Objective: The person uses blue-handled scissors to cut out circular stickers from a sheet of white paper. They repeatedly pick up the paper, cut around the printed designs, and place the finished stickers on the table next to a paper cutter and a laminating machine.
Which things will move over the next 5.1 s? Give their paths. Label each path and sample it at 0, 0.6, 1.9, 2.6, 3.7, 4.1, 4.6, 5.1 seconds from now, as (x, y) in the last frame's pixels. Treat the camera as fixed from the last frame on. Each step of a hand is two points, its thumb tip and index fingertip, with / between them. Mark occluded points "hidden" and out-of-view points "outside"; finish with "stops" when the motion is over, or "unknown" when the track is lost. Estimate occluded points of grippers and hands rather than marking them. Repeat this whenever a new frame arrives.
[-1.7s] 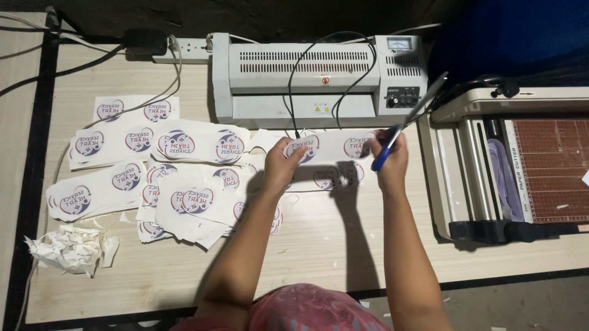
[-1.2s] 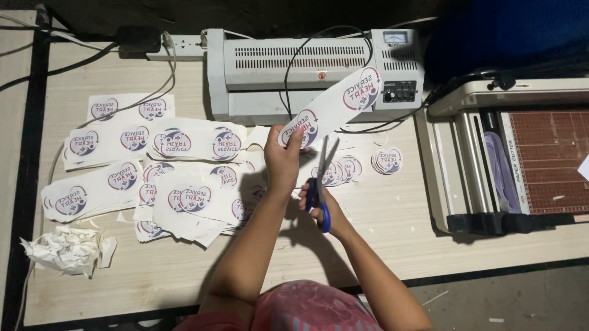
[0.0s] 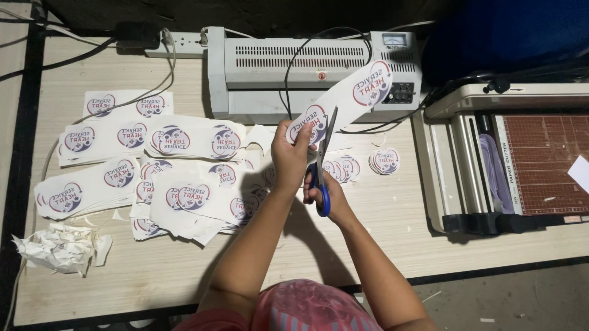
blue-handled scissors: (320, 162) (327, 160) (332, 161) (334, 166) (329, 164) (329, 159) stops
heart logo sticker paper: (339, 104) (344, 114) (313, 131) (307, 128) (313, 114) (316, 114) (316, 116) (322, 121)
left hand: (310, 124)/(307, 128) (318, 130)/(314, 131) (312, 126)/(313, 122) (303, 121)/(303, 117) (311, 119)/(315, 113) (316, 118)/(318, 113) (314, 120)/(318, 115) (324, 128)/(327, 123)
right hand: (314, 193)/(307, 182) (322, 193)/(311, 178) (318, 187)/(321, 179) (328, 194)/(329, 184) (335, 197)/(314, 176) (335, 195)/(316, 177) (333, 192)/(326, 181) (341, 191)/(317, 182)

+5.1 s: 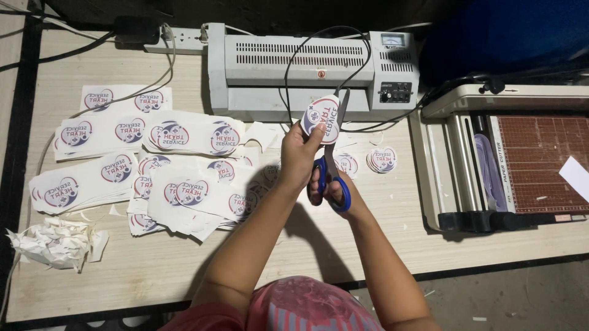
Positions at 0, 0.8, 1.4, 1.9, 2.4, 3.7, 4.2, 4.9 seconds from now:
blue-handled scissors: (329, 156) (330, 156) (335, 156) (338, 159) (340, 160) (351, 148) (352, 155) (338, 175)
heart logo sticker paper: (321, 119) (318, 123) (316, 127) (310, 127) (310, 128) (327, 166) (326, 158) (314, 149)
left hand: (323, 125)/(325, 121) (319, 129)/(321, 127) (311, 133)/(311, 140) (298, 126)/(297, 138) (299, 123)/(300, 131) (318, 160)/(316, 160) (325, 148)/(326, 144) (318, 142)/(320, 136)
right hand: (339, 188)/(315, 180) (329, 185)/(318, 177) (335, 189)/(324, 177) (332, 191)/(334, 182) (340, 191)/(339, 182) (329, 169)/(335, 163) (339, 172)/(342, 171) (349, 207)/(327, 192)

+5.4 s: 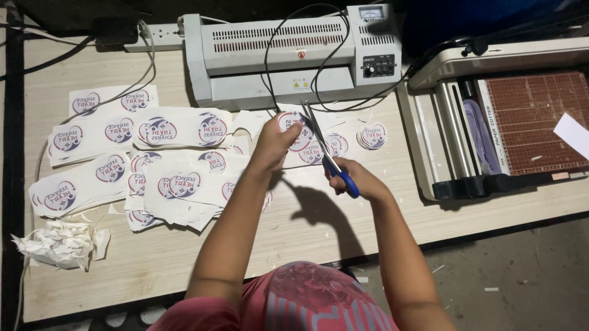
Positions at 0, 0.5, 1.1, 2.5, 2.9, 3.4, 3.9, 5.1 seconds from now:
blue-handled scissors: (327, 154) (340, 137) (403, 125) (331, 132) (322, 136) (323, 132) (330, 122) (306, 139)
heart logo sticker paper: (294, 131) (327, 150) (390, 136) (381, 133) stops
paper piece with one heart logo sticker: (306, 153) (306, 153) (306, 153) (306, 153) (306, 153) (301, 138) (300, 106) (290, 86)
left hand: (300, 125)/(301, 120) (322, 155)/(321, 144) (380, 143)/(379, 133) (305, 155)/(300, 144) (301, 151)/(298, 144) (291, 138)/(293, 128) (300, 135)/(304, 128) (284, 110)/(282, 110)
right hand: (331, 183)/(328, 175) (326, 166)/(335, 148) (393, 138)/(402, 136) (327, 148)/(334, 143) (316, 155)/(333, 146) (323, 152)/(335, 141) (314, 128)/(319, 124) (316, 166)/(296, 160)

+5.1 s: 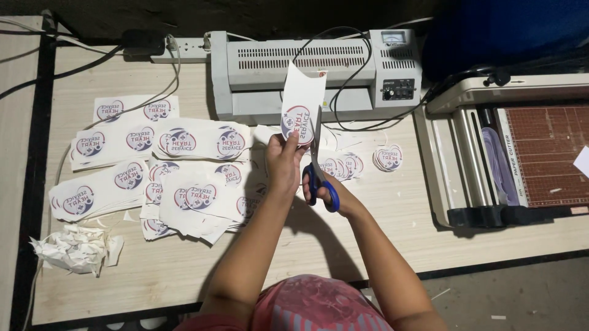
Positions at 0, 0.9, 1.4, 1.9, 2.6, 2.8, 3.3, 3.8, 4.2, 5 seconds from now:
blue-handled scissors: (315, 164) (323, 162) (320, 162) (323, 165) (323, 163) (321, 164) (319, 161) (327, 160) (329, 162) (328, 168)
paper piece with one heart logo sticker: (302, 109) (314, 110) (314, 113) (316, 110) (315, 111) (315, 111) (307, 114) (318, 118) (323, 122) (308, 140)
left hand: (294, 133)/(293, 132) (299, 134)/(298, 137) (307, 138)/(306, 141) (301, 135)/(296, 138) (303, 137)/(297, 140) (304, 140)/(299, 143) (312, 145)/(311, 148) (308, 147)/(306, 150) (303, 145)/(305, 147) (292, 139)/(293, 135)
right hand: (323, 192)/(304, 182) (323, 195)/(316, 181) (336, 189)/(308, 183) (335, 195)/(315, 181) (326, 194)/(316, 182) (323, 194)/(313, 184) (324, 191)/(309, 183) (327, 189)/(319, 181) (331, 189)/(319, 178) (328, 196)/(321, 186)

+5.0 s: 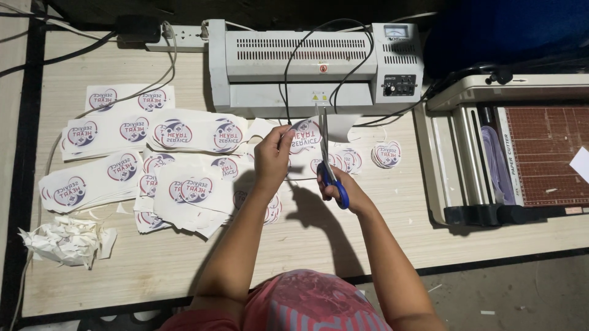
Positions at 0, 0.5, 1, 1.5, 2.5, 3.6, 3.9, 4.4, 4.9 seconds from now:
paper piece with one heart logo sticker: (307, 134) (303, 135) (306, 141) (301, 137) (303, 145) (299, 146) (299, 140) (300, 137) (304, 137)
left hand: (291, 133)/(292, 129) (289, 128)/(290, 122) (295, 133)/(298, 128) (301, 141)/(300, 139) (296, 138)/(296, 121) (291, 135)/(287, 126) stops
right hand: (326, 191)/(320, 181) (327, 194)/(330, 183) (331, 195)/(329, 184) (324, 191)/(327, 183) (338, 198)/(323, 185) (328, 198)/(334, 188) (337, 196)/(323, 184) (333, 198)/(315, 184) (328, 192)/(319, 182)

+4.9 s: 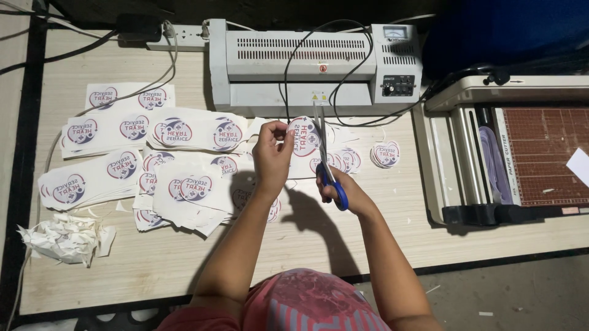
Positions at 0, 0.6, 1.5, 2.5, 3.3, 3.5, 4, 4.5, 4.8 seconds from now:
blue-handled scissors: (325, 163) (347, 165) (409, 137) (374, 155) (328, 158) (328, 156) (335, 139) (399, 94) (402, 90)
paper piece with one heart logo sticker: (304, 137) (310, 153) (390, 154) (384, 151) (384, 151) (384, 151) (384, 151) hidden hidden
paper strip with two heart logos: hidden hidden (296, 164) (296, 164) (298, 160) (297, 158) (292, 154) (318, 115) (317, 118)
left hand: (292, 132)/(286, 127) (309, 144)/(311, 139) (391, 157)/(391, 148) (336, 173)/(332, 157) (305, 183)/(298, 165) (303, 182)/(297, 164) (301, 179)/(300, 161) (304, 181)/(295, 166) (269, 129)/(267, 121)
right hand: (328, 191)/(318, 181) (332, 184)/(339, 183) (407, 153)/(410, 147) (374, 161)/(377, 154) (331, 173)/(336, 154) (331, 172)/(335, 155) (331, 156)/(334, 145) (367, 106)/(375, 104) (368, 107)/(377, 104)

